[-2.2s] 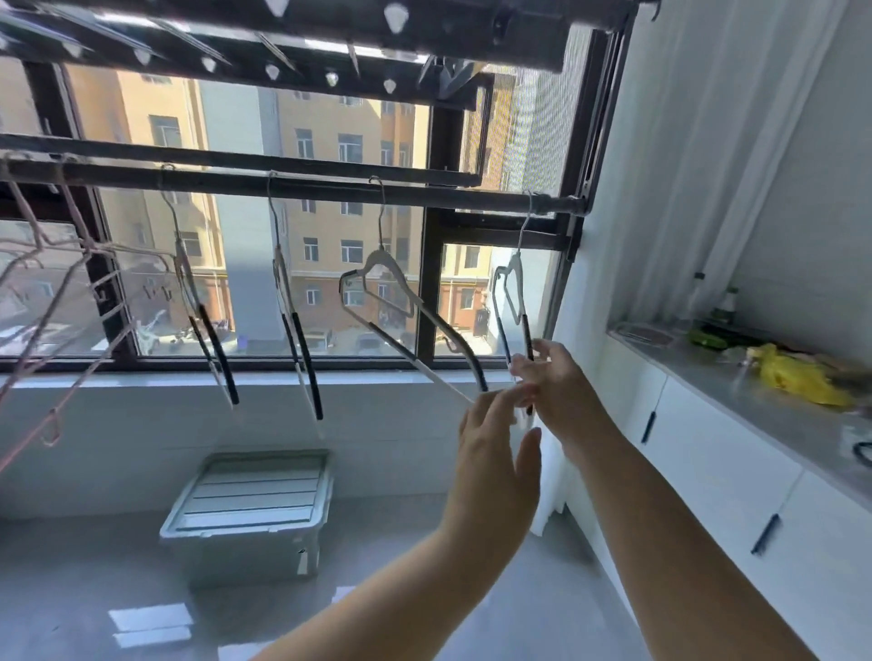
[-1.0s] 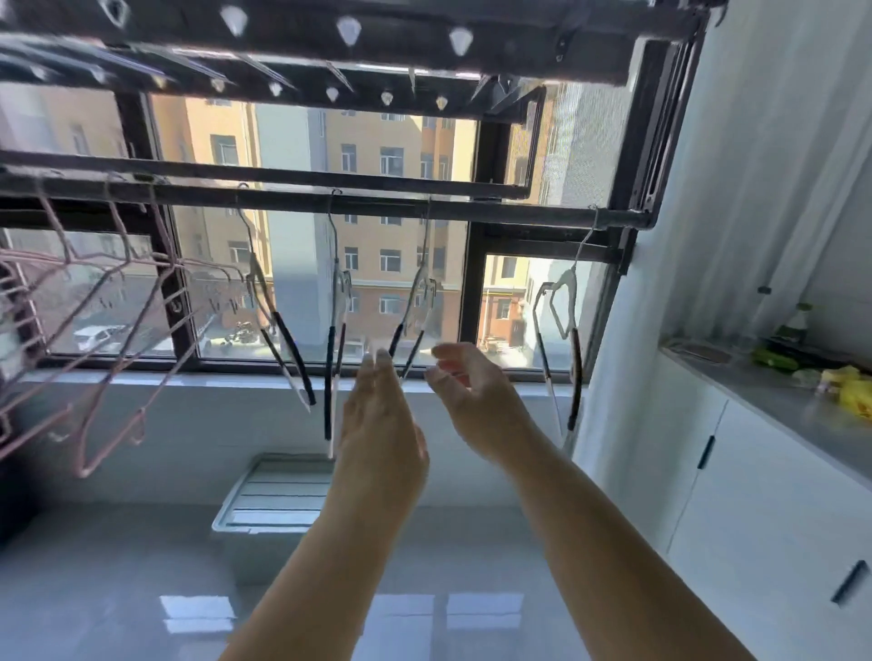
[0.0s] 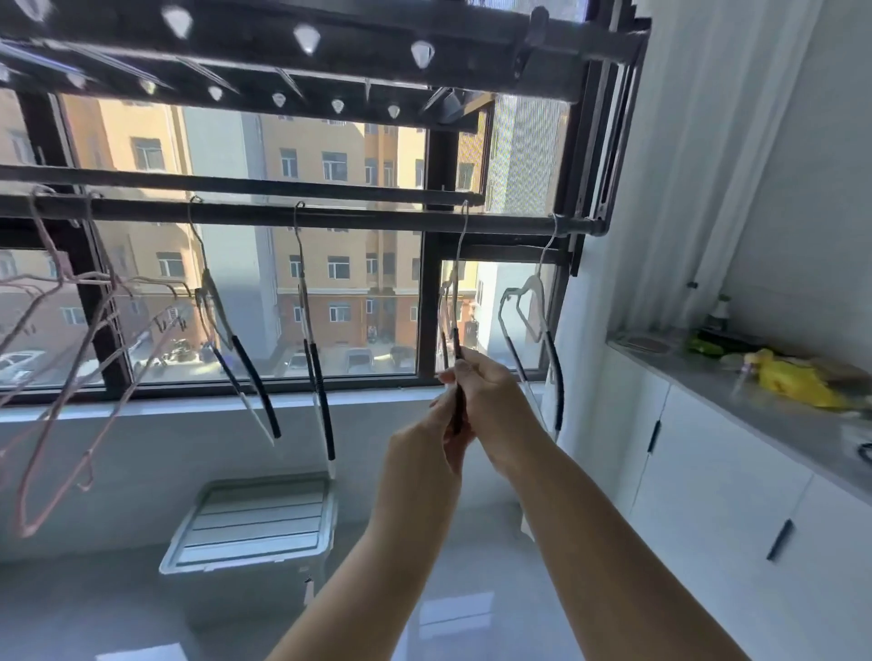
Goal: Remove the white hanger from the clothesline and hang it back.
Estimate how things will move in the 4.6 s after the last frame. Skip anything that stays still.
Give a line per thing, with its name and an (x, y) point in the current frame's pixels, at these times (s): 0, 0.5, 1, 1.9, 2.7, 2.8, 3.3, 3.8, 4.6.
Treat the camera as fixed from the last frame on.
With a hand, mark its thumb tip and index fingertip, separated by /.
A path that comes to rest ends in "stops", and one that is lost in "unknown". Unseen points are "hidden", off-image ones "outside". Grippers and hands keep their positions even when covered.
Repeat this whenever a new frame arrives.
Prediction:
white hanger with black grips: (452, 334) (485, 335) (474, 332) (489, 343) stops
white hanger with black grips: (312, 354) (312, 354) (312, 354) (386, 336) (416, 344) (417, 343) (424, 341) (455, 350) (455, 350)
white hanger with black grips: (232, 348) (232, 348) (232, 348) (232, 348) (232, 348) (232, 348) (232, 348) (205, 343) (313, 338)
left hand: (470, 416)/(463, 368) (532, 438)/(520, 385) (406, 418)/(361, 352) (428, 466)/(432, 440) (478, 461)/(481, 437) (480, 456)/(481, 433) (469, 468)/(457, 423) (275, 418)/(238, 371) (357, 424)/(339, 365)
right hand: (457, 360)/(436, 368) (506, 370)/(487, 366) (451, 359)/(478, 310) (402, 367)/(399, 349) (444, 370)/(435, 356) (447, 367)/(439, 353) (438, 370)/(456, 346) (207, 362)/(212, 354) (339, 357)/(312, 361)

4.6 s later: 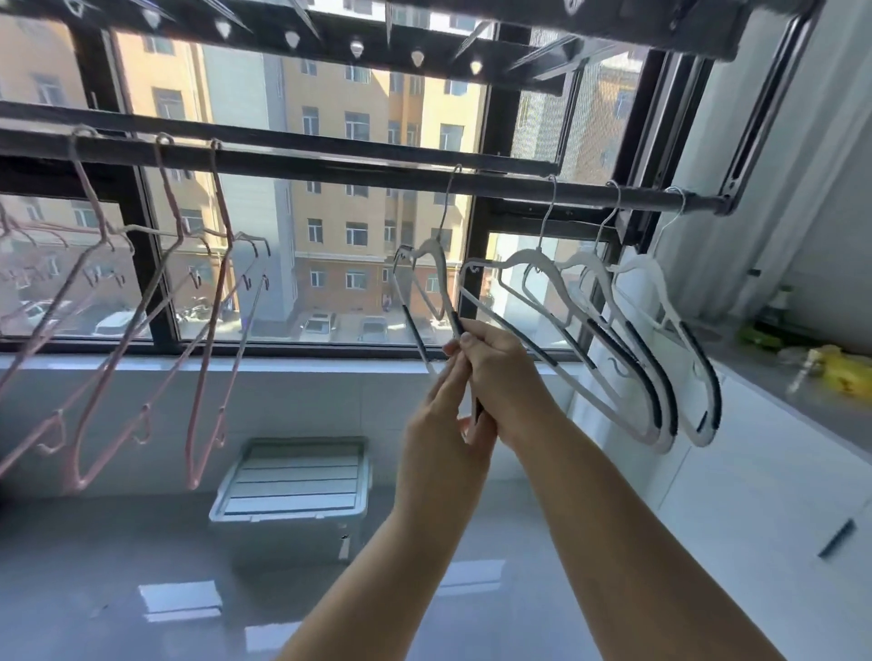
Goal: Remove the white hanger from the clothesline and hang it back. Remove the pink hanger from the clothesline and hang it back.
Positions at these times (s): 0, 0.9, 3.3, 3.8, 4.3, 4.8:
white hanger with black grips: (433, 311) (465, 315) (493, 313) (493, 313) (493, 313) (474, 315)
pink wire hanger: (225, 327) (225, 327) (309, 280) (391, 311) (408, 326) (404, 325)
left hand: (489, 404)/(472, 342) (533, 432)/(523, 361) unknown
right hand: (464, 333)/(439, 336) (505, 339)/(477, 331) (350, 340)/(323, 327) (412, 368)/(386, 369) (459, 347)/(464, 303) (501, 352)/(486, 336)

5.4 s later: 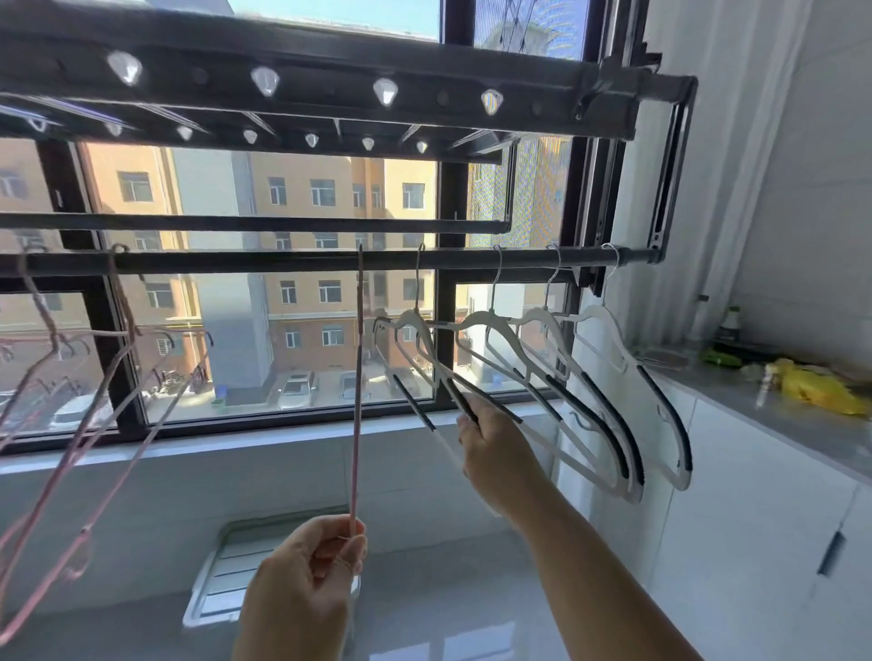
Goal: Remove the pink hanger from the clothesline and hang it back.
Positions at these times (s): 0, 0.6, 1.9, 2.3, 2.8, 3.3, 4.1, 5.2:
white hanger with black grips: (572, 382) (557, 358) (563, 373) (564, 371) (555, 366) (559, 379) (559, 379) (573, 370)
white hanger with black grips: (429, 375) (450, 384) stops
pink wire hanger: (358, 395) (367, 404) (383, 404) (388, 398) (394, 397) (390, 400) (389, 390) (401, 395)
left hand: (365, 542)/(373, 536) (389, 539)/(385, 500) (419, 529)/(385, 462) (414, 511)/(387, 450) (417, 492)/(389, 446) (409, 491)/(392, 449) (414, 497)/(391, 447) (418, 495)/(395, 451)
right hand: (458, 408)/(449, 390) (544, 388)/(555, 352) (596, 400)/(606, 364) (580, 396)/(574, 385) (581, 397)/(569, 385) (640, 373)/(648, 356) (657, 390)/(666, 367) (598, 392)/(572, 386)

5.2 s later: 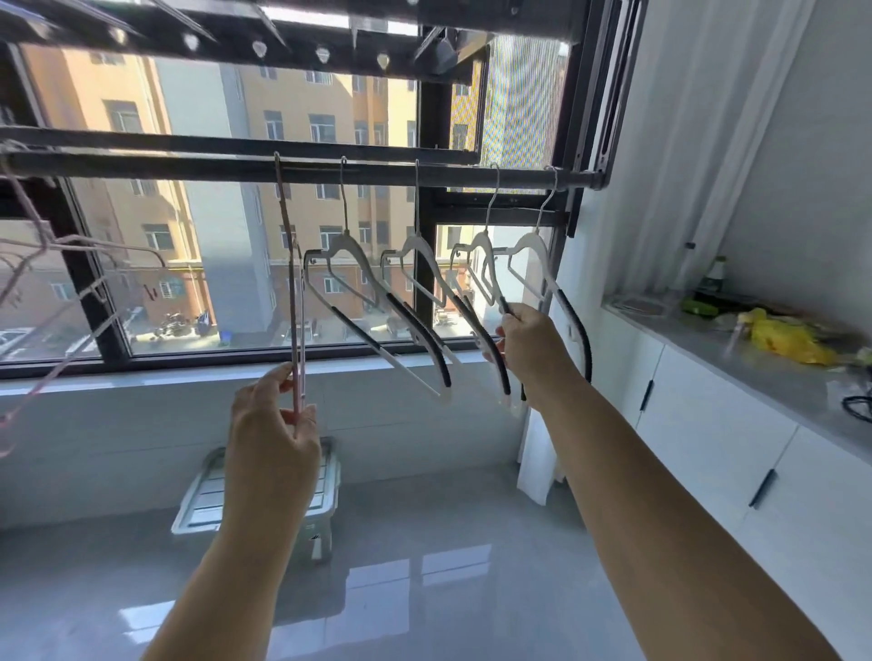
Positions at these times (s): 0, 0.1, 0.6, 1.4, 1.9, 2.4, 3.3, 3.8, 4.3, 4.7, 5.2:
white hanger with black grips: (439, 303) (439, 303) (420, 289) (436, 291) (458, 308) stops
white hanger with black grips: (375, 307) (375, 307) (375, 307) (375, 307) (350, 300) (359, 299) (391, 311) stops
pink wire hanger: (296, 307) (295, 305) (291, 307) (288, 313) (280, 311) (283, 312) (297, 308) (262, 312) (261, 311) (285, 322) (297, 327)
pink wire hanger: (48, 320) (48, 320) (48, 320) (48, 320) (48, 320) (48, 320) (48, 320) (48, 320) (48, 320) (48, 320) (25, 325)
left hand: (308, 400)/(290, 360) (309, 399)/(291, 359) (300, 394)/(289, 364) (297, 402)/(285, 371) (280, 419)/(272, 379) (282, 423)/(275, 379) (288, 422)/(283, 383) (242, 430)/(242, 387) (249, 425)/(251, 411) (189, 429)/(169, 359) outside
right hand: (508, 315)/(488, 311) (510, 315)/(490, 316) (445, 308)/(447, 280) (435, 306)/(455, 301) (412, 340)/(404, 296) (412, 332)/(399, 309) (266, 341)/(287, 319) (243, 345)/(255, 304) (258, 337)/(265, 297) (272, 328)/(279, 297) outside/(20, 345)

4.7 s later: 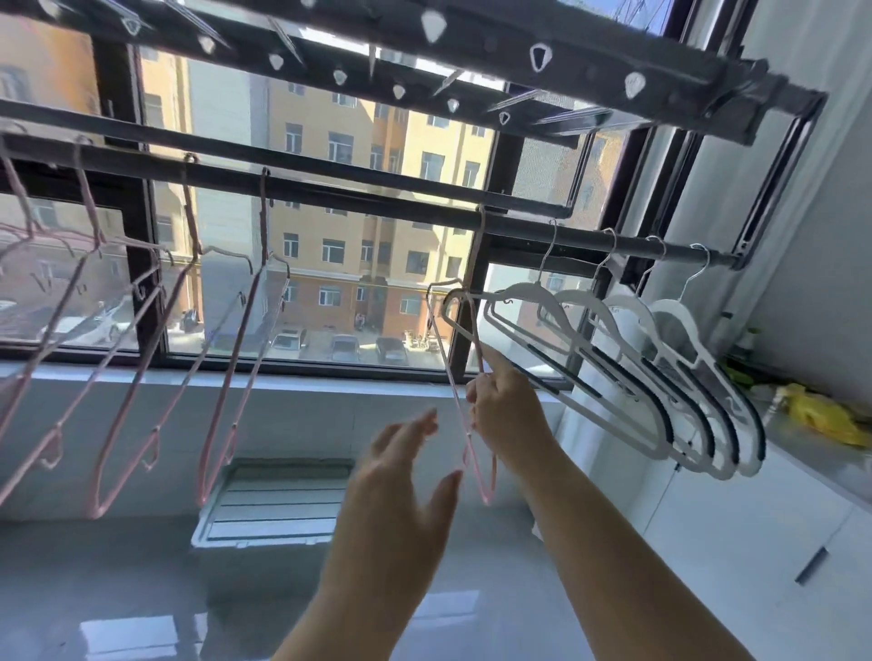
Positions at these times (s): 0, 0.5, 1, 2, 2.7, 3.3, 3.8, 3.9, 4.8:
pink wire hanger: (248, 354) (243, 337) (254, 337) (374, 352) (399, 340) (371, 346) (394, 362) stops
pink wire hanger: (166, 352) (166, 352) (166, 352) (166, 352) (166, 352) (166, 352) (144, 341) (148, 338) (280, 342)
left hand: (462, 471)/(444, 398) (224, 480)/(219, 414) (244, 482)/(258, 456) (397, 493)/(412, 482) (425, 474)/(436, 483) (127, 427)/(135, 375) (95, 505)/(114, 496) (108, 504)/(118, 509) (283, 489)/(287, 493)
right hand: (482, 370)/(474, 339) (221, 384)/(252, 360) (242, 401)/(232, 380) (394, 404)/(375, 385) (428, 401)/(409, 382) (404, 401)/(392, 392) (107, 400)/(125, 385) (120, 401)/(129, 380) (282, 401)/(255, 380)

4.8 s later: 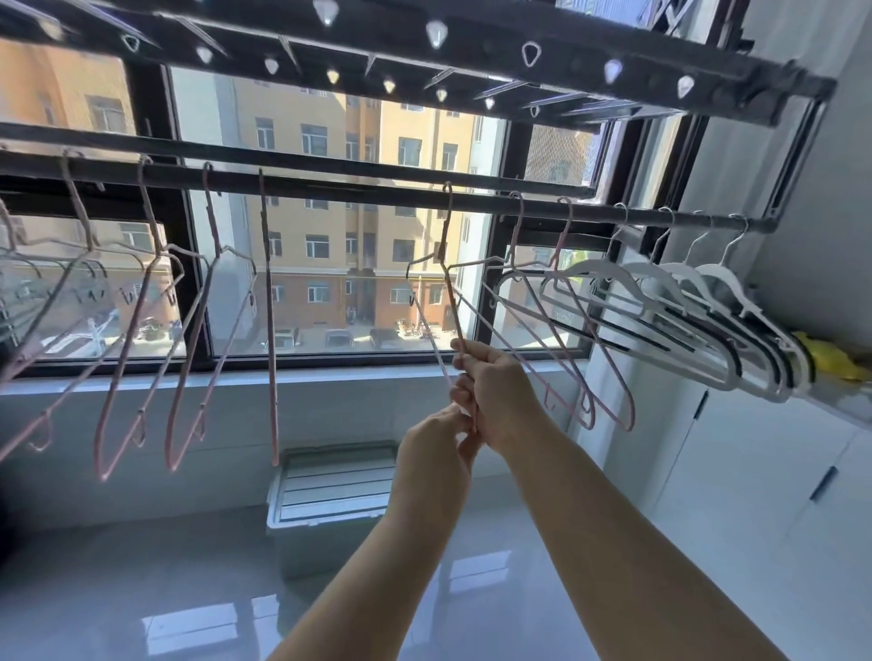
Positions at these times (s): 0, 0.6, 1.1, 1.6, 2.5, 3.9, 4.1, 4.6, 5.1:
pink wire hanger: (272, 341) (272, 341) (272, 341) (267, 322) (364, 332) stops
pink wire hanger: (208, 341) (208, 341) (208, 341) (208, 341) (208, 341) (217, 340) (209, 344) (212, 331) (266, 327)
left hand: (483, 422)/(482, 426) (487, 430)/(484, 420) (277, 415)/(239, 370) (268, 441)/(265, 423) (378, 433)/(387, 424) (202, 459)/(196, 429) (194, 443)/(204, 432) (196, 453)/(210, 445) (248, 448)/(258, 431)
right hand: (457, 363)/(441, 348) (457, 368)/(441, 355) (375, 358)/(387, 327) (253, 395)/(271, 370) (366, 381)/(352, 359) (185, 429)/(208, 388) (183, 417)/(209, 387) (178, 410)/(173, 383) (237, 405)/(230, 380)

